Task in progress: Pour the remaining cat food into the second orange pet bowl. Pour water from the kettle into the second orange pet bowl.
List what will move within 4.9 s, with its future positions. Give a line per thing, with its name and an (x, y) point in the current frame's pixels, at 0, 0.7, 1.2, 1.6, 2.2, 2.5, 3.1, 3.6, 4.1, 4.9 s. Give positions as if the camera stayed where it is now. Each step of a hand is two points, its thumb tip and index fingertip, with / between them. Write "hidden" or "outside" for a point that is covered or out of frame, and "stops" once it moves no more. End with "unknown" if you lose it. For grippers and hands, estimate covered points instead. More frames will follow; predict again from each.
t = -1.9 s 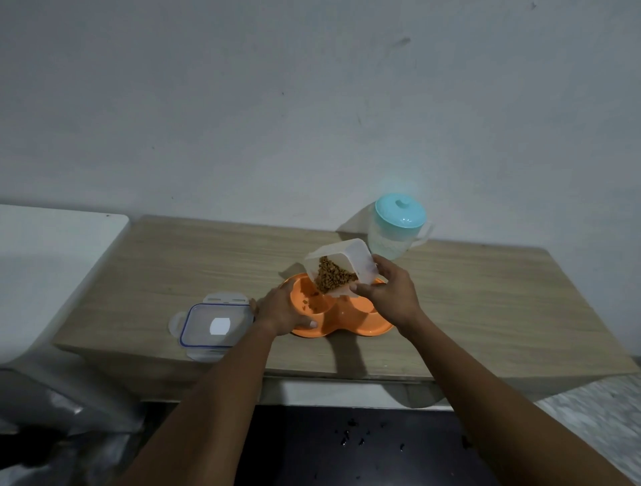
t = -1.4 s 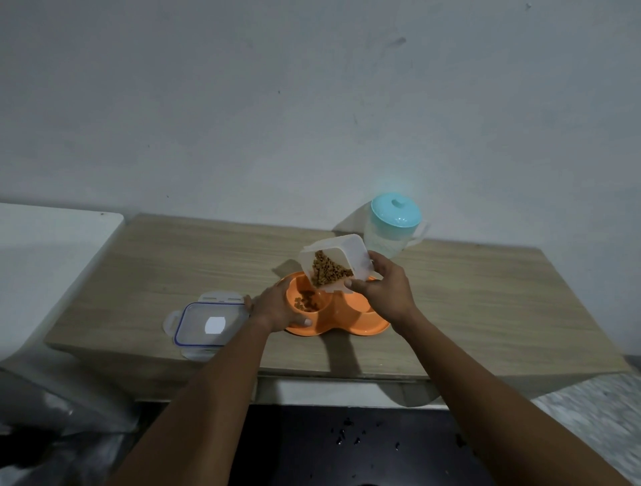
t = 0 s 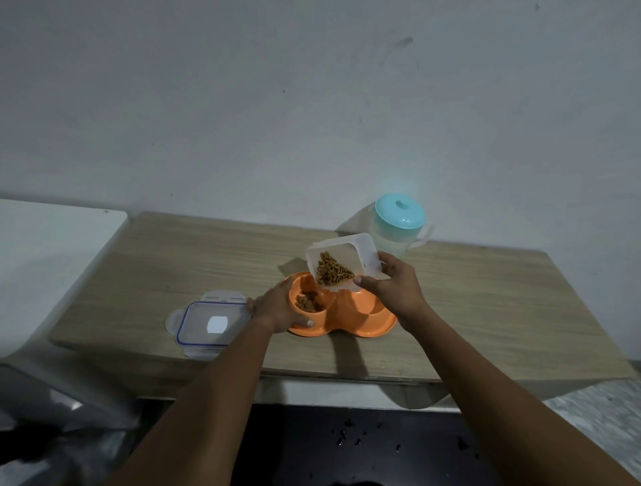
orange double pet bowl: (342, 311) (342, 310) (340, 311) (341, 310) (339, 304) (337, 301) (338, 303) (351, 306) stops
clear plastic food container: (344, 263) (345, 264) (343, 265) (340, 267) (322, 241) (311, 244) stops
plastic water pitcher with turquoise lid: (397, 225) (397, 225) (397, 225) (397, 225) (397, 225) (397, 225) (397, 225) (397, 225) (399, 225) (429, 244)
left hand: (317, 323)/(301, 277) (318, 322)/(302, 278) (316, 321)/(301, 277) (316, 322)/(301, 277) (316, 323)/(297, 275) (316, 319)/(297, 271) (326, 323)/(297, 280) (345, 323)/(311, 274) stops
right hand: (353, 279)/(367, 253) (355, 283)/(370, 255) (351, 285)/(366, 256) (351, 287)/(365, 257) (335, 245)/(340, 248) (327, 246)/(330, 249) (382, 289)/(382, 281) (403, 289)/(401, 286) (426, 205)/(420, 219) (457, 225)/(449, 237)

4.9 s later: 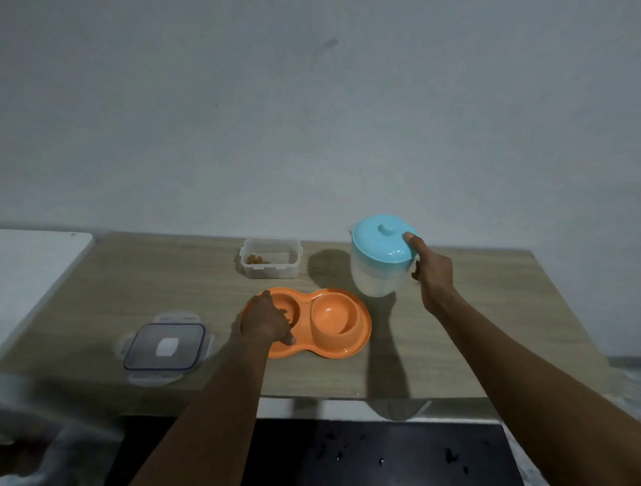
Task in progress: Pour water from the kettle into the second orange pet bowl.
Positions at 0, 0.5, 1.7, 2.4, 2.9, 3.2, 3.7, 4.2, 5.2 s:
plastic water pitcher with turquoise lid: (382, 255) (390, 306) (383, 340) (384, 338) (389, 338) (390, 338) (391, 339) (390, 333) (362, 245)
right hand: (407, 234)/(405, 246) (414, 281)/(416, 300) (388, 298)/(405, 332) (388, 295)/(405, 328) (392, 296)/(409, 326) (396, 296)/(414, 327) (397, 296)/(415, 332) (404, 296)/(417, 332) (382, 227)/(394, 256)

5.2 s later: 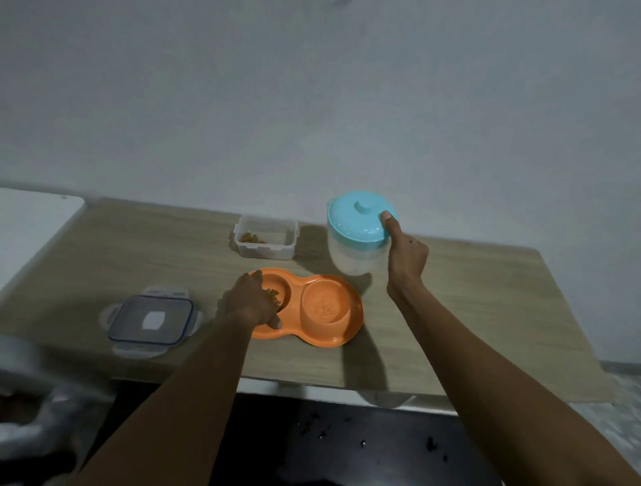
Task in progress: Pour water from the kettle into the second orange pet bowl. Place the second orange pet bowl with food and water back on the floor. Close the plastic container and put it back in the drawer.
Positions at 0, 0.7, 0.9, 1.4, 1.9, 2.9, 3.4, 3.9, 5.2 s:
orange double pet bowl: (296, 306) (296, 308) (296, 308) (295, 308) (406, 335) outside outside (549, 390) (595, 405)
plastic water pitcher with turquoise lid: (359, 233) (345, 231) stops
left hand: (281, 329)/(255, 272) (282, 330)/(256, 274) (286, 326)/(256, 273) (242, 298)/(245, 296) (352, 321)/(345, 305) outside outside (546, 388)/(529, 381) outside
right hand: (380, 215)/(391, 246) (378, 214)/(376, 235) (363, 278)/(370, 288) (346, 313)/(354, 315) (476, 352)/(470, 346) outside outside (584, 399)/(583, 393) outside

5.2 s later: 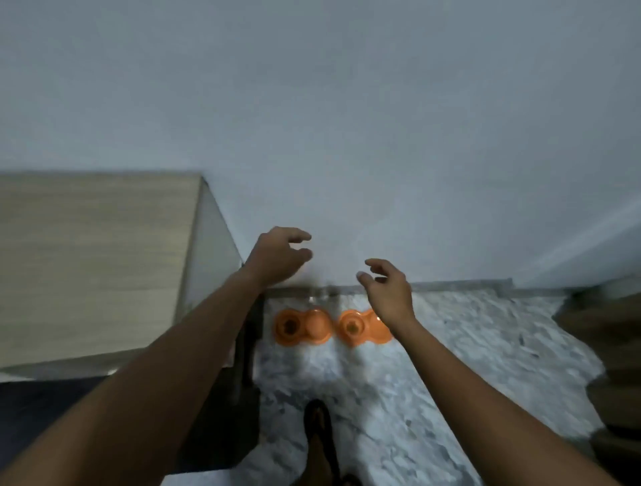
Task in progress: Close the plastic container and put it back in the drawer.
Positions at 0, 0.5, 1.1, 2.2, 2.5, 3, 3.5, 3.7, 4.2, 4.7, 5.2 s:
left hand: (309, 252)/(310, 236) outside outside outside outside outside outside outside outside outside outside
right hand: (359, 272)/(362, 261) outside outside outside outside outside outside outside outside outside outside

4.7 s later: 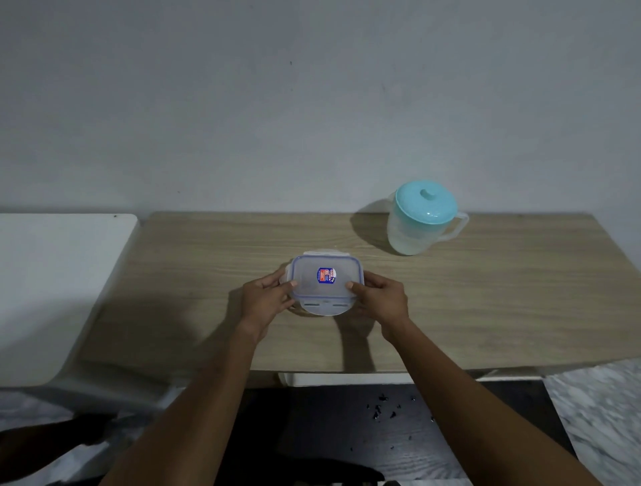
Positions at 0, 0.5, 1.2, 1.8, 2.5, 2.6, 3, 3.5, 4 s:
left hand: (298, 283)/(287, 270) (298, 283)/(286, 273) (297, 286)/(283, 274) (298, 284)/(286, 275) (298, 289)/(292, 294) (296, 292)/(290, 298) (297, 286)/(288, 291) (301, 286)/(292, 291) (302, 285)/(293, 289)
right hand: (347, 287)/(354, 275) (342, 280)/(354, 276) (344, 279)/(361, 277) (341, 277)/(355, 277) (349, 282)/(356, 280) (346, 284)/(355, 283) (343, 279)/(350, 279) (345, 274)/(357, 274) (344, 281)/(358, 299)

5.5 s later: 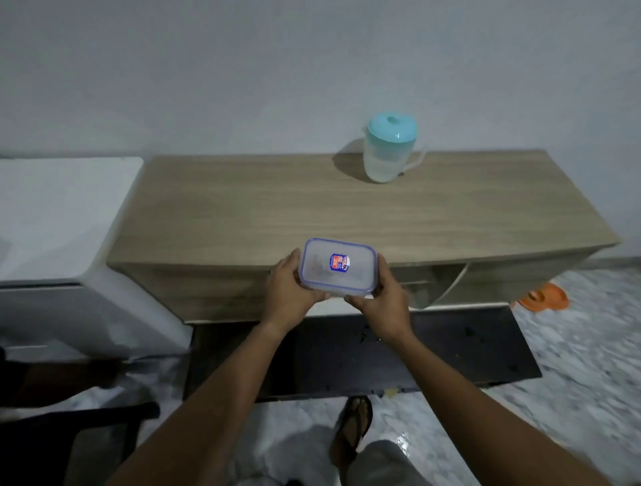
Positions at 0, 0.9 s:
clear plastic food container: (339, 272) (314, 279)
clear container lid with blue seal: (340, 264) (313, 273)
left hand: (332, 298)/(320, 261) (313, 286)/(303, 287)
right hand: (345, 297)/(361, 256) (323, 287)/(333, 280)

